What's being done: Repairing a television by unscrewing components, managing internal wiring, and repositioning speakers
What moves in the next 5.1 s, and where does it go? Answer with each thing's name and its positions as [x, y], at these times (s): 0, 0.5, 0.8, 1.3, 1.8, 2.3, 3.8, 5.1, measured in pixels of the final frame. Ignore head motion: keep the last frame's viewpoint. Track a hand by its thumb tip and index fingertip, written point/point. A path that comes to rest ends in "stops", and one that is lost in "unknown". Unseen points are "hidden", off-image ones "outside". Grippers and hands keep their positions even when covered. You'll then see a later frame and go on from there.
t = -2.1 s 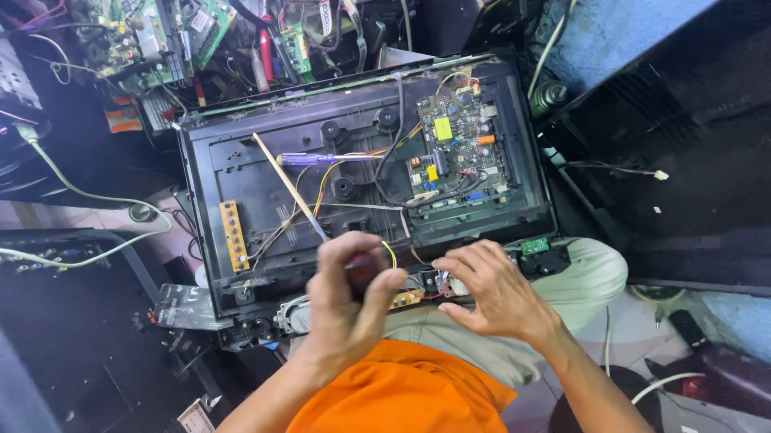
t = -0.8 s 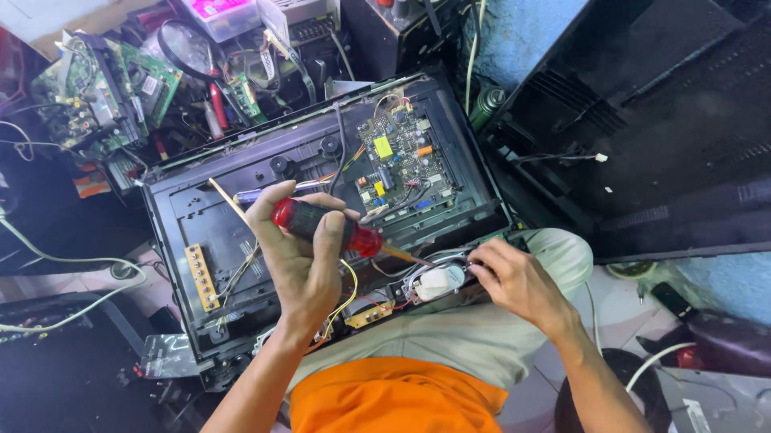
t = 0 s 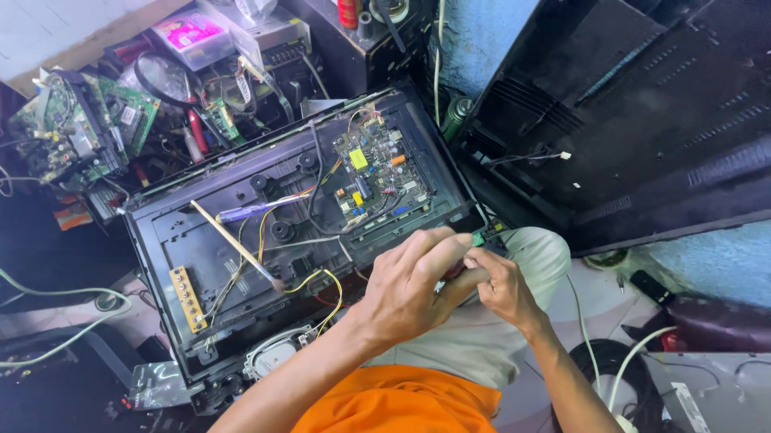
red and black handled screwdriver: [454, 269] [376, 285] [342, 327] [337, 329] [358, 317] [363, 311] [372, 255] [378, 251]
left hand: [481, 267]/[470, 232] [408, 278]/[374, 254] [373, 316]/[331, 301] [372, 317]/[324, 307] [389, 312]/[352, 294] [395, 303]/[368, 280] [384, 299]/[384, 294] [388, 296]/[389, 284]
right hand: [471, 265]/[460, 258] [453, 278]/[446, 248] [406, 328]/[388, 275] [391, 311]/[382, 286] [391, 308]/[383, 291] [402, 302]/[399, 291] [401, 258]/[395, 253] [401, 253]/[398, 246]

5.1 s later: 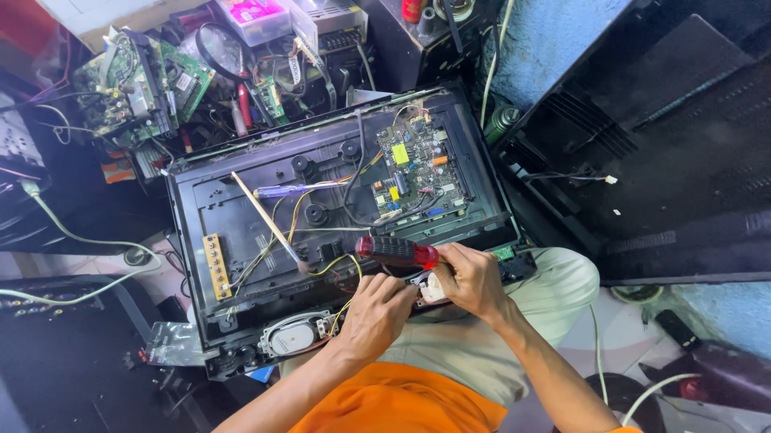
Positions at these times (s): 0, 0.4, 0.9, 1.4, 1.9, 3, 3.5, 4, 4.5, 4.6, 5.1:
red and black handled screwdriver: [411, 254] [409, 255] [408, 256] [408, 256] [409, 255] [404, 286] [407, 278] [377, 269] [249, 236] [240, 233] [255, 241]
left hand: [413, 300]/[417, 289] [414, 296]/[414, 289] [412, 299]/[411, 293] [413, 297]/[410, 293] [414, 309]/[420, 289] [402, 304]/[404, 300] [398, 304]/[412, 280] [383, 264]/[372, 239] [196, 214]/[224, 218] [181, 214]/[213, 217] [206, 221]/[233, 226]
right hand: [434, 260]/[432, 253] [436, 262]/[432, 253] [435, 260]/[433, 255] [436, 261]/[432, 255] [437, 261]/[433, 255] [432, 302]/[447, 282] [431, 317]/[440, 276] [411, 284]/[395, 271] [418, 312]/[419, 281] [418, 312]/[418, 281] [411, 313]/[413, 287]

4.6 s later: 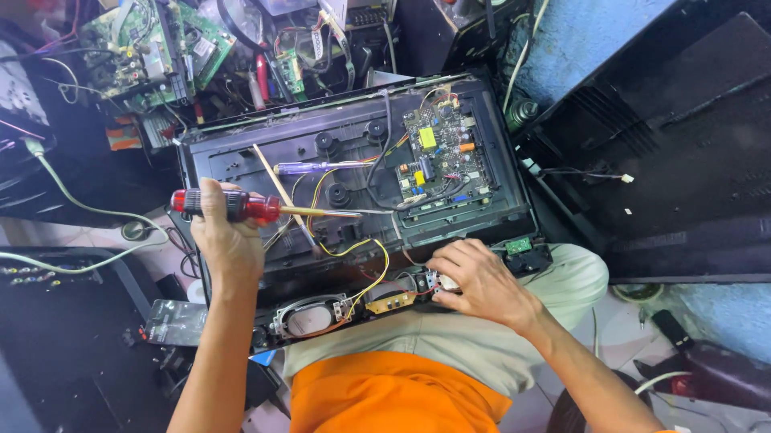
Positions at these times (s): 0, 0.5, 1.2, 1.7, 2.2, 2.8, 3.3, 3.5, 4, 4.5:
red and black handled screwdriver: [257, 208] [270, 217] [270, 216] [270, 219] [331, 268] [449, 248] [545, 198] [541, 189] [533, 188] [541, 192]
left hand: [198, 184]/[229, 190] [222, 192]/[247, 201] [225, 193]/[248, 201] [229, 197]/[249, 201] [360, 270]/[348, 249] [495, 284]/[459, 212] [411, 208]/[410, 191] [412, 204]/[409, 197] [425, 206]/[420, 197] [433, 210]/[432, 205]
right hand: [431, 298]/[431, 268] [424, 299]/[426, 274] [421, 297]/[426, 269] [422, 295]/[424, 268] [424, 298]/[427, 271] [463, 271]/[443, 250] [505, 206]/[480, 204] [502, 197]/[477, 195] [509, 194]/[484, 189] [516, 198]/[489, 196]

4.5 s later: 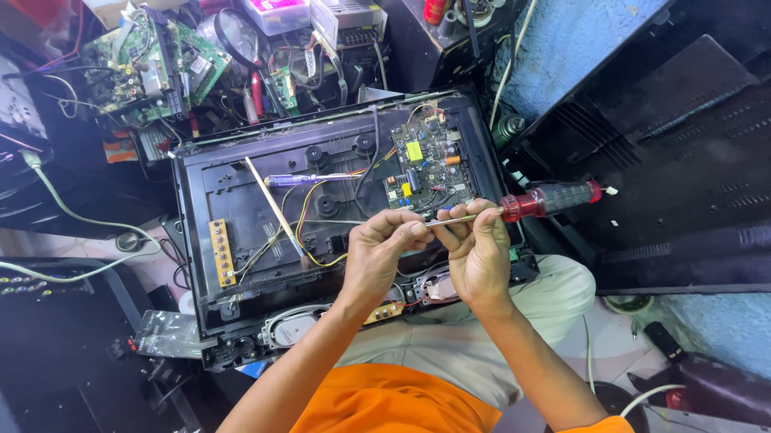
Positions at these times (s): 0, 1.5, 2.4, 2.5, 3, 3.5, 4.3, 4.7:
red and black handled screwdriver: [522, 206] [515, 192] [437, 269] [446, 283] [445, 302] [442, 298] [359, 295] [415, 269]
left hand: [420, 223]/[419, 219] [424, 227]/[413, 197] [447, 287]/[451, 231] [450, 306]/[457, 253] [449, 317]/[457, 278] [445, 313]/[453, 275] [356, 297]/[338, 265] [422, 290]/[369, 245]
right hand: [498, 211]/[474, 210] [476, 214]/[460, 219] [438, 301]/[422, 297] [439, 299]/[423, 294] [435, 298]/[424, 293] [435, 296]/[428, 291] [419, 313]/[419, 307] [438, 286]/[431, 280]

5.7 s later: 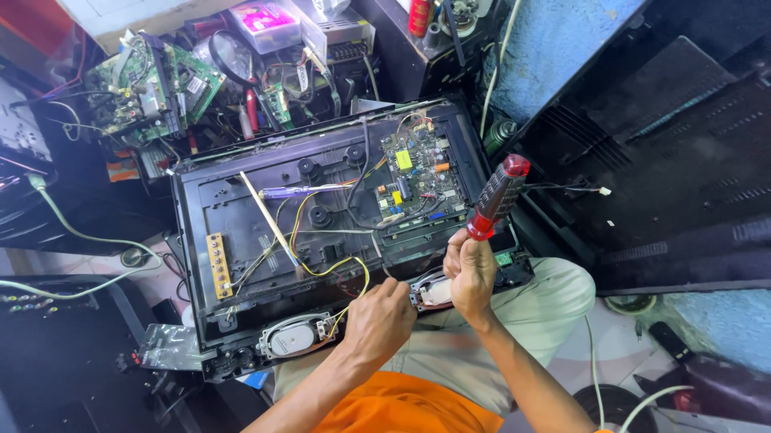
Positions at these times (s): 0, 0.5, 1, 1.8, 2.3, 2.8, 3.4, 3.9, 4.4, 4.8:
red and black handled screwdriver: [487, 216] [519, 228] [515, 235] [519, 255] [468, 231] [360, 226] [342, 246] [389, 279] [412, 289] [409, 306]
left hand: [405, 303]/[403, 300] [404, 256]/[407, 251] [409, 252]/[411, 245] [414, 255]/[409, 234] [443, 269]/[414, 167] [359, 217]/[326, 162] [323, 229]/[289, 192] [416, 295]/[396, 250] [433, 304]/[421, 261] [441, 343]/[431, 309]
right hand: [471, 243]/[454, 243] [480, 243]/[465, 238] [477, 242]/[463, 238] [477, 252]/[464, 244] [426, 255]/[417, 237] [399, 254]/[393, 238] [417, 283]/[412, 271] [420, 311]/[421, 304] [430, 312]/[429, 304] [431, 314]/[419, 306]

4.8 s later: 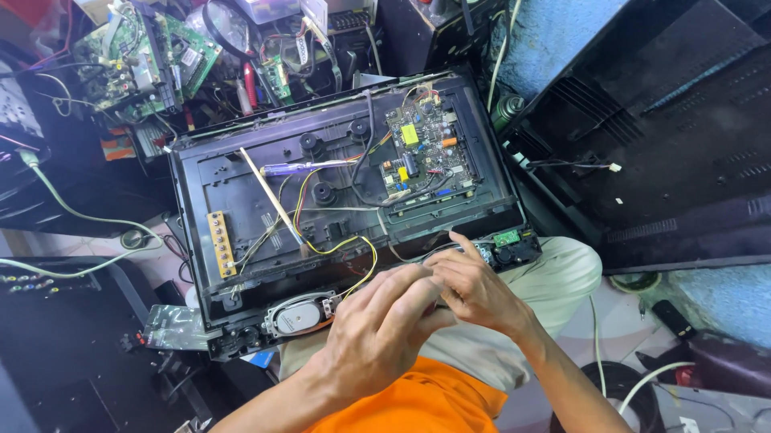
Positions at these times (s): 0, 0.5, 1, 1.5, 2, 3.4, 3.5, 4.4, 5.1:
red and black handled screwdriver: [415, 278] [412, 304] [387, 311] [394, 319] [393, 315] [418, 278] [418, 280] [417, 297] [444, 267]
left hand: [448, 313]/[439, 278] [435, 333]/[411, 304] [409, 336]/[376, 310] [416, 351]/[387, 331] [411, 343]/[382, 318] [465, 297]/[481, 277] [461, 294]/[480, 272] [428, 277]/[424, 313] [463, 277]/[466, 273]
right hand: [436, 288]/[423, 280] [433, 288]/[418, 275] [420, 282]/[420, 268] [419, 287]/[437, 265] [416, 283]/[436, 257] [416, 279]/[436, 249] [417, 284]/[430, 260] [416, 271]/[406, 245] [433, 280]/[435, 252]

